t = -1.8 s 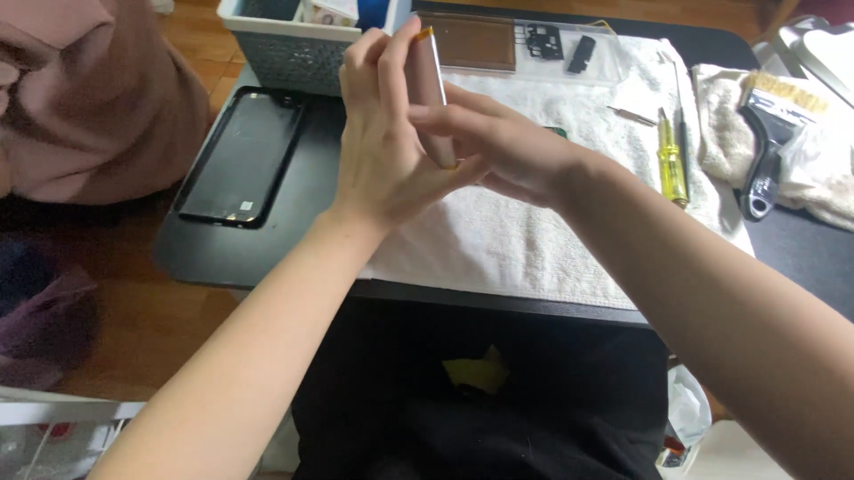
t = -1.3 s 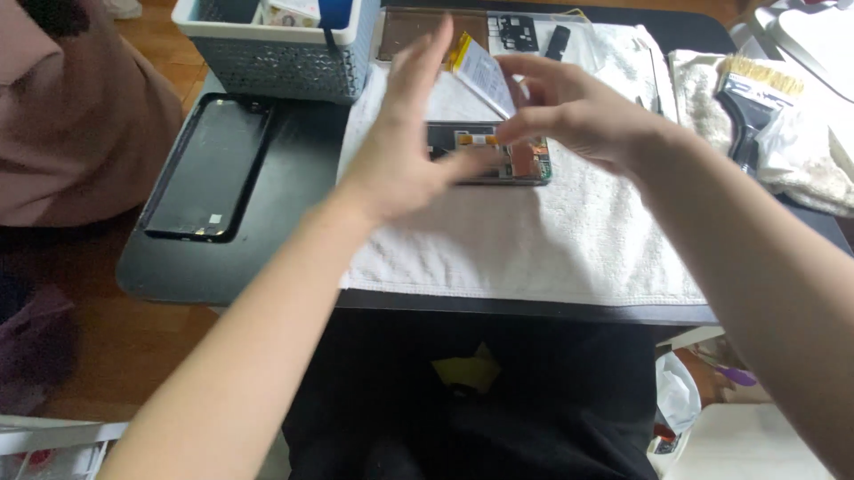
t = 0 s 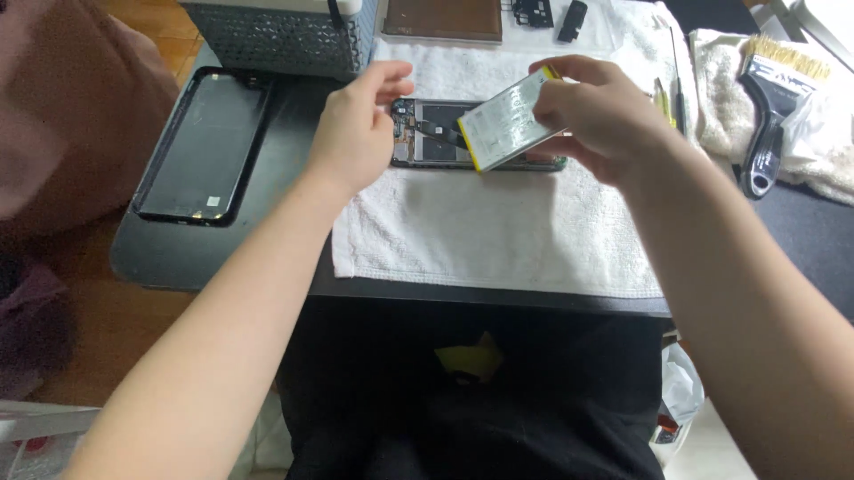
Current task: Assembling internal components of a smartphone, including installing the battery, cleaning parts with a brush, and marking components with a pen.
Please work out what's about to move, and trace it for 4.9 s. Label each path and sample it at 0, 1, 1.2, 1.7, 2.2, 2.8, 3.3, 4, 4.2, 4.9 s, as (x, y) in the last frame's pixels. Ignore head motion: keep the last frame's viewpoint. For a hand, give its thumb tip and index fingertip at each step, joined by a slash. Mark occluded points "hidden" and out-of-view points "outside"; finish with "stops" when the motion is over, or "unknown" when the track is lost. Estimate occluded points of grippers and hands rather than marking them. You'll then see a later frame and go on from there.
silver phone battery with yellow ends: (510, 120) (480, 119) (456, 124) (467, 136) stops
narrow black speaker cover: (572, 21) (572, 21) (572, 21) (572, 21) (572, 21) (580, 9) outside (531, 77) (507, 60) (400, 128)
left hand: (372, 116)/(410, 69) (410, 115)/(421, 92) (411, 114)/(420, 93) (417, 106)/(423, 86) (551, 97)/(525, 51) (552, 101)/(516, 53) (555, 96)/(512, 50) (494, 45)/(492, 44) (493, 90)/(498, 88) (396, 107)/(400, 106)
right hand: (541, 112)/(525, 84) (507, 103)/(521, 80) (480, 111)/(504, 93) (566, 85)/(579, 25) (584, 58)/(593, 32) (559, 39)/outside outside (551, 69)/(550, 36) (531, 50)/(535, 25) (404, 156)/(409, 81)

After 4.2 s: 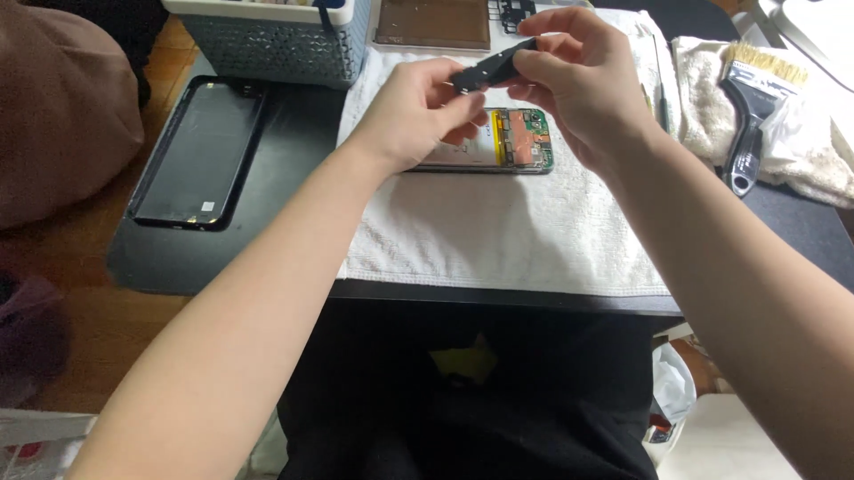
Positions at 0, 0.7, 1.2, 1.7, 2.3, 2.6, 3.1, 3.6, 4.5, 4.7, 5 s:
narrow black speaker cover: (494, 68) (389, 135) (391, 139) (393, 140) (390, 139) (390, 139) (394, 138) stops
wide black motherboard cover: (514, 13) (514, 13) (514, 13) (514, 13) (514, 13) (514, 13) (514, 13) (514, 13) (522, 20) (526, 20) (536, 34)
left hand: (481, 97)/(486, 95) (388, 114)/(392, 113) (389, 128)/(382, 123) (400, 123)/(382, 129) (400, 120)/(383, 126) (397, 118)/(383, 142) (402, 118)/(377, 146) (397, 119)/(371, 132) (459, 77)/(450, 36) (465, 77)/(450, 30) (467, 81)/(452, 33)
right hand: (517, 59)/(520, 35) (396, 161)/(401, 89) (398, 166)/(394, 109) (406, 164)/(398, 129) (397, 155)/(400, 113) (398, 156)/(405, 118) (388, 162)/(394, 124) (440, 65)/(439, 59) (506, 38)/(538, 41) (506, 41)/(531, 19) (528, 22)/(530, 14)

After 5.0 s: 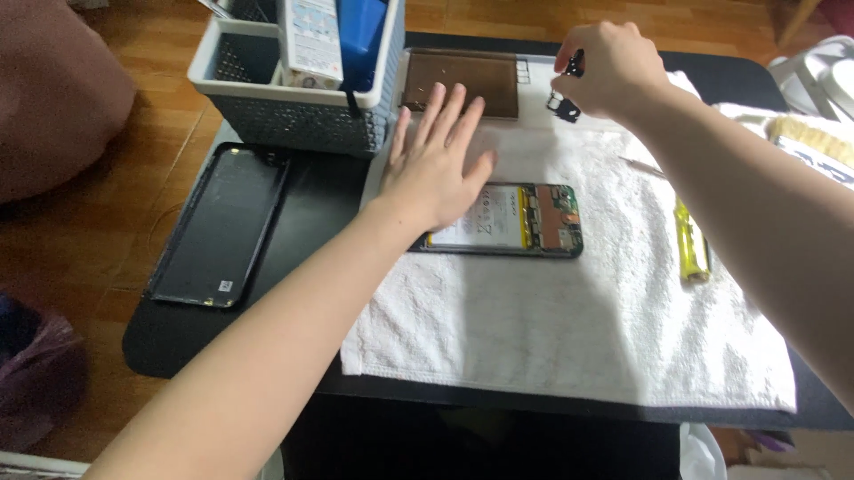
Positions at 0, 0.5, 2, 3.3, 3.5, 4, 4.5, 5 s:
wide black motherboard cover: (567, 93) (570, 179) (554, 204) (469, 164) (452, 161) (449, 167) (446, 172) hidden
black-handled paintbrush: (817, 160) (817, 160) (817, 160) (672, 139) (564, 204) (558, 119) (580, 176) (573, 148)
left hand: (494, 150)/(480, 97) (491, 144)/(499, 111) (546, 185)/(528, 181) (423, 113)/(493, 117) (441, 82)/(523, 126) (475, 80)/(490, 109) (408, 82)/(499, 128) (430, 69)/(520, 106)
right hand: (558, 80)/(561, 70) (575, 198)/(578, 150) (569, 191)/(563, 172) (691, 152)/(650, 106) (574, 201)/(570, 126) (616, 86)/(597, 107) (523, 139)/(505, 109) (514, 78)/(485, 51)

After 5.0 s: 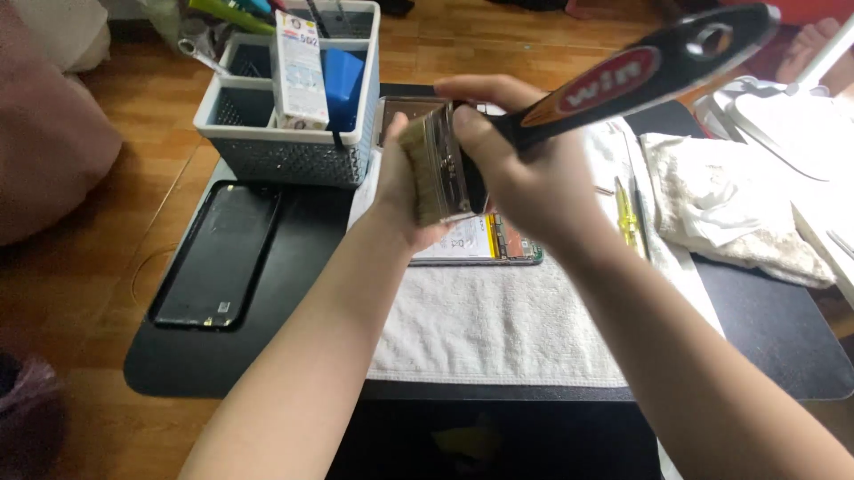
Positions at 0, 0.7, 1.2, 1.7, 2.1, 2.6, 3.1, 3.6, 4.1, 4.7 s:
wide black motherboard cover: hidden hidden hidden (449, 184) (437, 190) (425, 196) (461, 222) (488, 213) (511, 228) (514, 231)
black-handled paintbrush: (491, 149) (505, 159) (539, 138) (549, 128) (520, 157) (745, 138) (696, 195) stops
left hand: (399, 112)/(476, 139) (402, 115)/(469, 139) (366, 114)/(418, 139) (421, 114)/(480, 145) (421, 125)/(488, 144) (412, 141)/(451, 161) (472, 171)/(479, 180) (467, 185)/(484, 169) (472, 211)/(460, 197) (496, 234)/(464, 205)
right hand: (461, 113)/(438, 95) (473, 134)/(459, 111) (557, 80)/(537, 104) (572, 65)/(551, 91) (534, 98)/(524, 128) (777, 70)/(800, 109) (586, 192)/(586, 142) (482, 256)/(461, 170) (506, 261)/(501, 199) (507, 260)/(502, 204)

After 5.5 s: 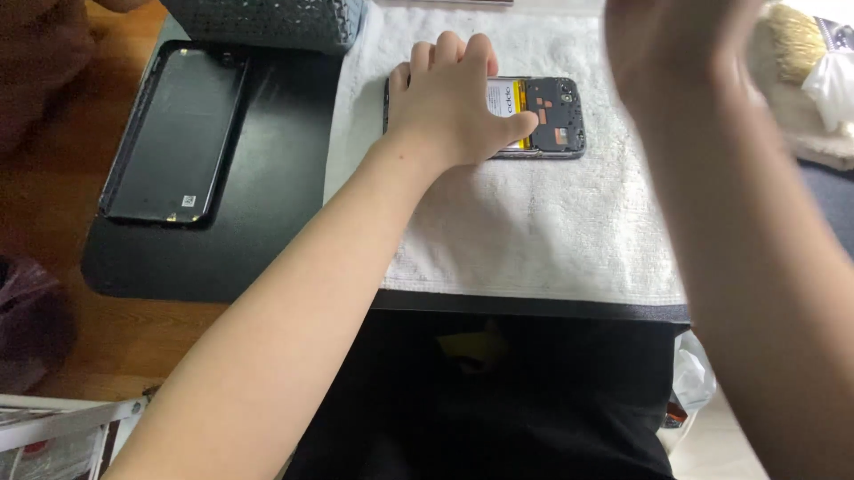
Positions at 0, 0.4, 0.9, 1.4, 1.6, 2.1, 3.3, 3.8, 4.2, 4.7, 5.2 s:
left hand: (535, 120)/(489, 85) (535, 120)/(490, 82) (534, 122)/(518, 61) (548, 130)/(541, 82) (548, 134)/(542, 82) (559, 141)/(540, 101) (538, 144)/(529, 108) (559, 147)/(527, 112) (556, 154)/(535, 102) (566, 153)/(536, 97) (569, 157)/(540, 79)

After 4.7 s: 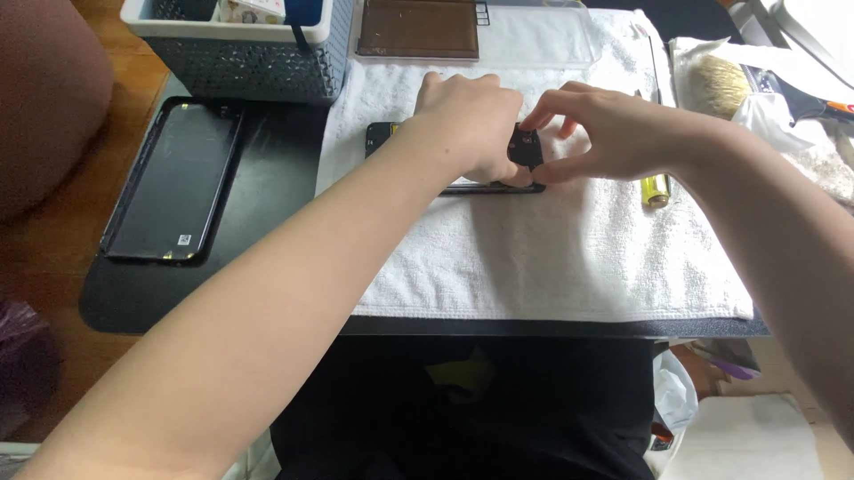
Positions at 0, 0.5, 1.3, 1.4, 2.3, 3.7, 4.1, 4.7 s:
black-handled paintbrush: (774, 89) (774, 89) (774, 89) (774, 89) (774, 89) (824, 82) (729, 85) (460, 92)
left hand: (533, 182)/(503, 134) (536, 186)/(506, 118) (518, 181)/(500, 132) (517, 181)/(499, 132) (526, 178)/(507, 128) (405, 172)/(377, 138) (397, 194)/(378, 122) (401, 200)/(359, 159)
right hand: (538, 178)/(528, 134) (535, 179)/(530, 123) (537, 180)/(525, 126) (534, 181)/(523, 126) (540, 174)/(521, 125) (776, 106)/(808, 77) unknown

